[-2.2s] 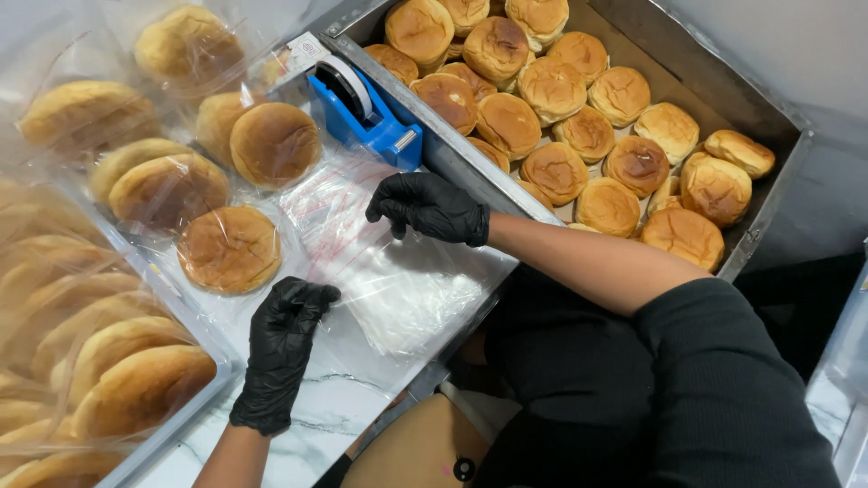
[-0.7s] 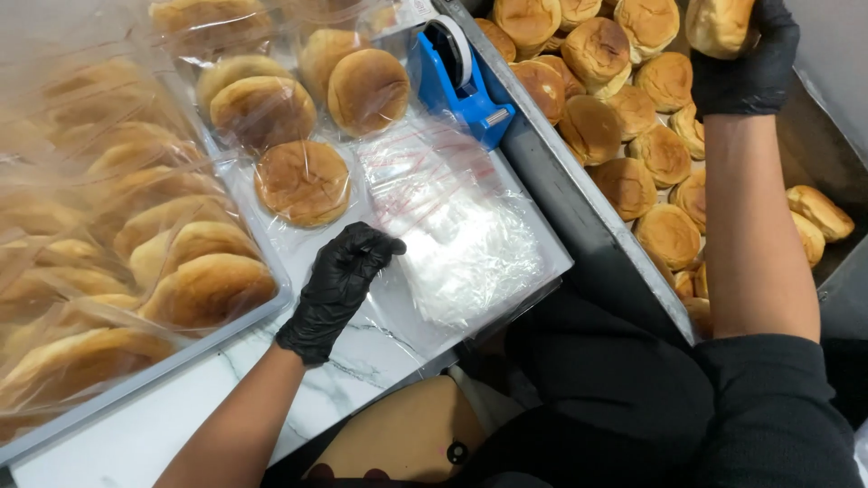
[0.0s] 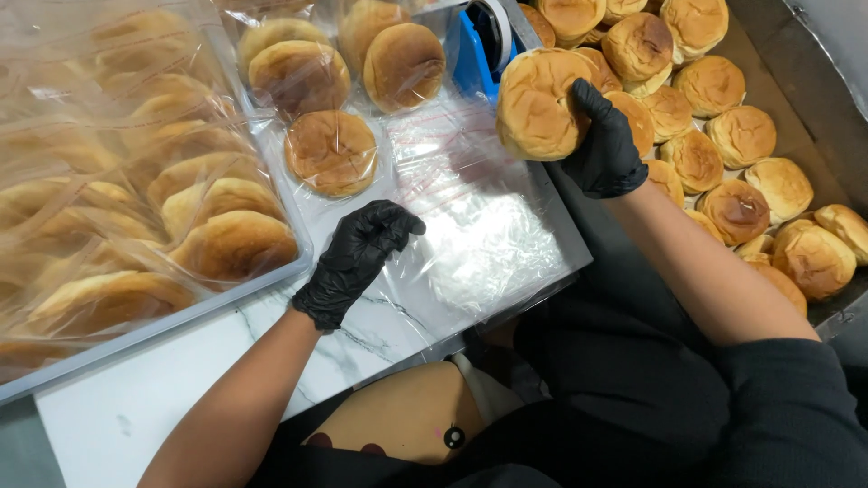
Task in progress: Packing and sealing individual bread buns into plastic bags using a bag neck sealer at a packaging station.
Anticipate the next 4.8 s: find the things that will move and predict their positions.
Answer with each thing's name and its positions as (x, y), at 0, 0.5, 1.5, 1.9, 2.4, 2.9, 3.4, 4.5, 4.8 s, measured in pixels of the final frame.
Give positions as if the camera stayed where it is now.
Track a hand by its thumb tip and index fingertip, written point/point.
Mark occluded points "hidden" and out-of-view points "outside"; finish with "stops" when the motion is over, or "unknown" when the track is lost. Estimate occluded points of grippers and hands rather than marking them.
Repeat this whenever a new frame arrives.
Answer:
round golden bread bun: (544, 104) (531, 110) (523, 126) (463, 141) (440, 183) (455, 199) (454, 204) (450, 242) (444, 233)
clear plastic bag with red strip: (468, 230) (472, 231) (472, 235) (480, 273) (476, 279) (470, 277) (462, 266) (449, 275) (447, 266)
left hand: (406, 224)/(416, 225) (404, 224)/(414, 225) (409, 227)/(422, 229) (437, 249)/(442, 252) (436, 249)/(436, 252) (432, 243)/(432, 246) (421, 232)/(417, 238) (403, 213)/(397, 222) (395, 206)/(391, 220)
right hand: (577, 85)/(544, 77) (563, 96)/(538, 70) (542, 132)/(540, 74) (487, 142)/(484, 79) (443, 194)/(455, 123) (456, 184)/(440, 136) (462, 215)/(446, 150) (450, 218)/(434, 190) (454, 242)/(426, 180)

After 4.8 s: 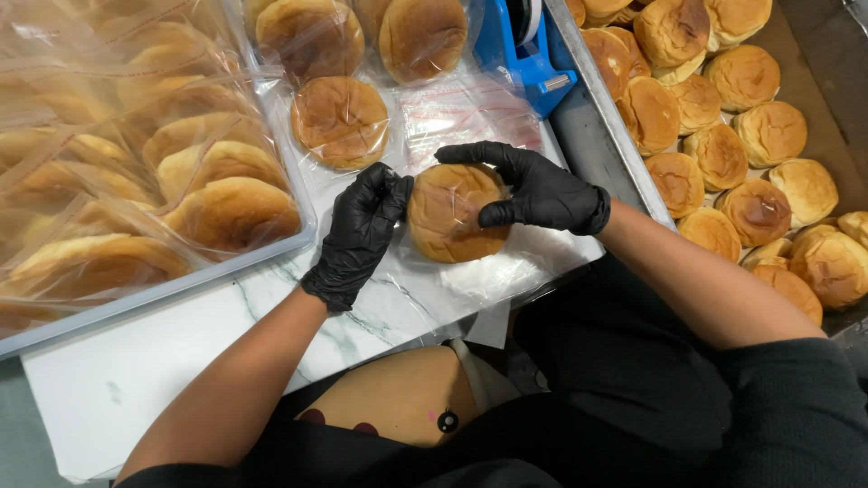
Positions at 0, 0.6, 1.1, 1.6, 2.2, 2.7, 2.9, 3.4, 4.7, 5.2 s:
round golden bread bun: (458, 213) (461, 219) (458, 247) (470, 143) (443, 167) (453, 192) (462, 162) (434, 178) (421, 174) (412, 173)
clear plastic bag with red strip: (458, 248) (455, 251) (451, 272) (445, 158) (450, 160) (461, 183) (462, 160) (452, 178) (442, 167) (438, 171)
left hand: (407, 182)/(401, 197) (413, 186)/(405, 193) (413, 184)/(404, 203) (332, 149)/(401, 137) (427, 181)/(408, 138) (442, 195)/(427, 152) (417, 172)/(415, 141) (436, 197)/(426, 158) (417, 178)/(411, 151) (417, 178)/(406, 155)
right hand: (469, 222)/(443, 155) (467, 233)/(439, 162) (461, 225)/(433, 193) (503, 132)/(497, 86) (493, 141)/(482, 130) (465, 196)/(459, 170) (465, 166)/(464, 155) (476, 183)/(466, 156) (486, 147)/(490, 141) (488, 152)/(491, 154)

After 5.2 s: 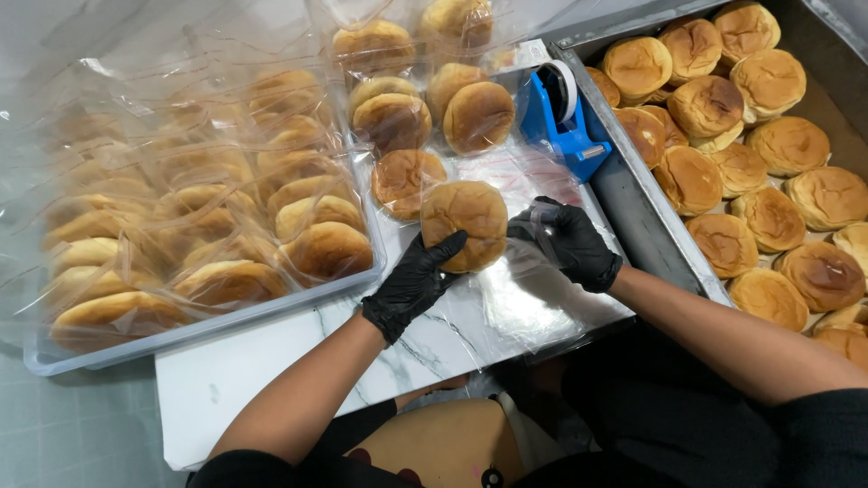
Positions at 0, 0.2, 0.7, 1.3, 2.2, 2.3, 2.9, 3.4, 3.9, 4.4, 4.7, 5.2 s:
round golden bread bun: (464, 226) (459, 229) (457, 227) (463, 230) (460, 230) (460, 232) (473, 243) (457, 228) (449, 222) (450, 220) (450, 215) (457, 217)
clear plastic bag with red strip: (486, 226) (481, 226) (482, 225) (488, 228) (486, 225) (486, 226) (495, 228) (479, 214) (476, 203) (477, 200) (477, 194) (483, 190)
left hand: (468, 230)/(459, 213) (439, 195)/(455, 199) (454, 205)/(449, 195) (472, 229)/(461, 210) (461, 225)/(456, 211) (458, 222)/(456, 211) (477, 249)/(473, 224) (452, 234)/(451, 212) (443, 227)/(446, 207) (443, 227)/(446, 208) (444, 228)/(448, 209) (461, 221)/(457, 204)
right hand: (531, 212)/(533, 213) (518, 222)/(530, 234) (597, 200)/(537, 203) (513, 218)/(505, 217) (517, 219)/(516, 218) (514, 222)/(511, 220) (524, 243)/(515, 190) (544, 217)/(535, 156) (548, 202)/(550, 144) (551, 192)/(549, 149) (577, 168)/(573, 148) (520, 218)/(504, 201)

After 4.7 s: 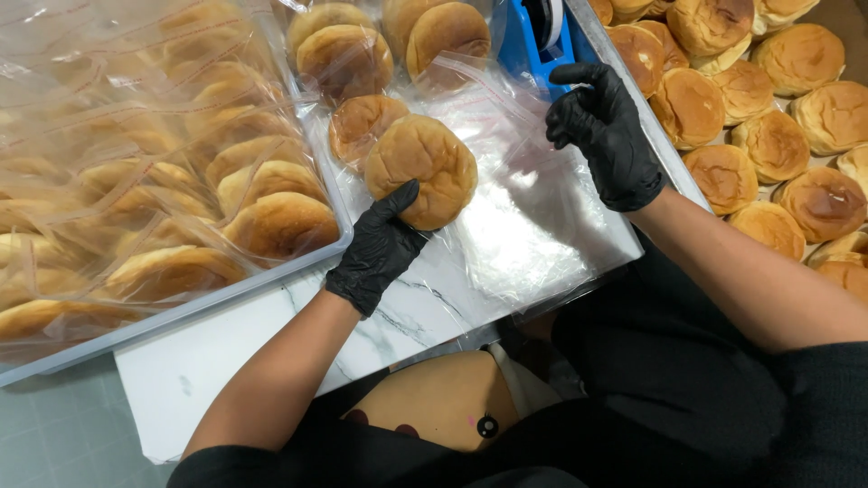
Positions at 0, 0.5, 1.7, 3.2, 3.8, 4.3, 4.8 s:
round golden bread bun: (420, 171) (427, 172) (487, 167) (481, 196) (480, 192) (486, 186) (504, 181)
clear plastic bag with red strip: (449, 144) (455, 138) (498, 134) (484, 163) (484, 160) (489, 158) (502, 155)
left hand: (413, 187)/(418, 163) (432, 178)/(427, 157) (444, 178)/(462, 139) (464, 209)/(447, 163) (460, 206)/(442, 155) (444, 161)/(442, 152) (437, 163)/(444, 145)
right hand: (562, 105)/(557, 80) (498, 169)/(480, 150) (541, 109)/(530, 114) (534, 120)/(520, 121) (530, 139)/(506, 124) (518, 128)/(510, 130) (532, 98)/(525, 127)

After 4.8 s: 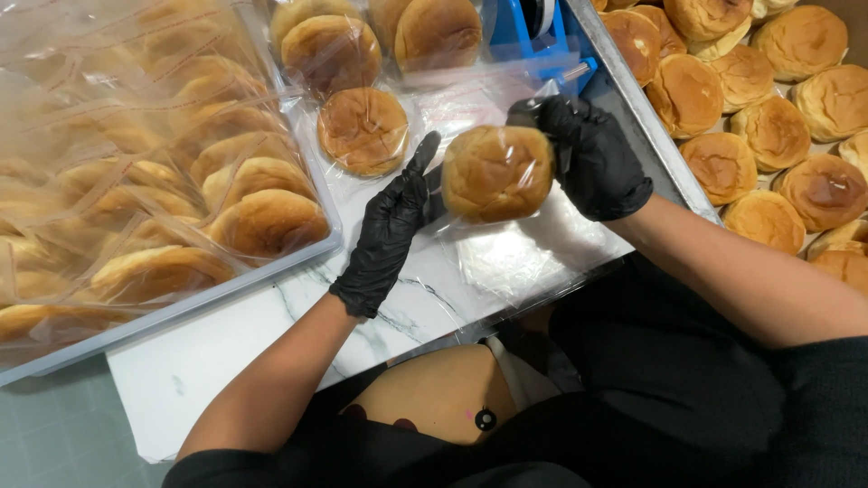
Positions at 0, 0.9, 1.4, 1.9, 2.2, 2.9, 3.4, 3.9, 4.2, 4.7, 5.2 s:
round golden bread bun: (496, 174) (615, 88) (625, 86) (597, 104) (552, 139) (510, 178) (501, 174) (499, 173) (499, 173) (469, 151) (463, 147)
clear plastic bag with red strip: (494, 146) (624, 57) (632, 46) (601, 63) (549, 112) (509, 149) (504, 148) (499, 147) (498, 146) (465, 118) (455, 109)
left hand: (427, 156)/(435, 137) (515, 289)/(526, 214) (475, 272)/(439, 201) (534, 256)/(485, 191) (486, 226)/(442, 159) (504, 211)/(489, 167) (481, 190)/(465, 160) (480, 188)/(466, 158) (480, 188)/(464, 158) (449, 166)/(428, 139) (446, 163)/(426, 135)
right hand: (523, 88)/(516, 118) (622, 12)/(590, 34) (619, 20)/(590, 36) (608, 28)/(583, 41) (595, 54)/(571, 62) (554, 99)/(524, 107) (558, 91)/(531, 96) (585, 70)/(580, 72) (599, 58)/(590, 62) (522, 126)/(524, 126) (517, 146)/(522, 145)

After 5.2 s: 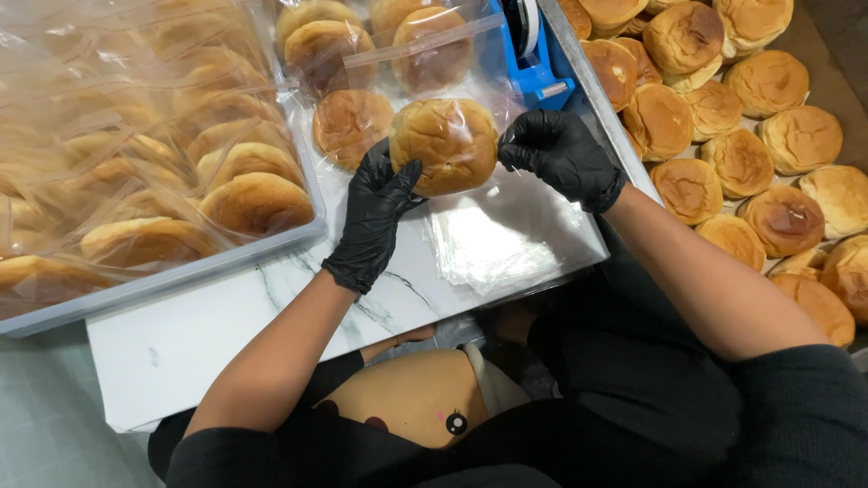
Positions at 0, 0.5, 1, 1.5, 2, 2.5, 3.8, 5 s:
round golden bread bun: (442, 146) (440, 144) (447, 147) (469, 160) (471, 165) (472, 169) (477, 168) (470, 173)
clear plastic bag with red strip: (437, 111) (433, 111) (439, 113) (474, 133) (471, 142) stops
left hand: (425, 159)/(409, 133) (416, 152)/(407, 133) (421, 162)/(406, 134) (428, 165)/(421, 139) (396, 148)/(399, 134) (385, 144)/(382, 145) (405, 149)/(402, 147) (458, 199)/(450, 159)
right hand: (493, 150)/(498, 149) (494, 174)/(498, 169) (493, 167)/(495, 155) (476, 168)/(473, 144) (475, 176)/(477, 150) (472, 185)/(474, 158) (476, 174)/(477, 145) (480, 150)/(474, 140)

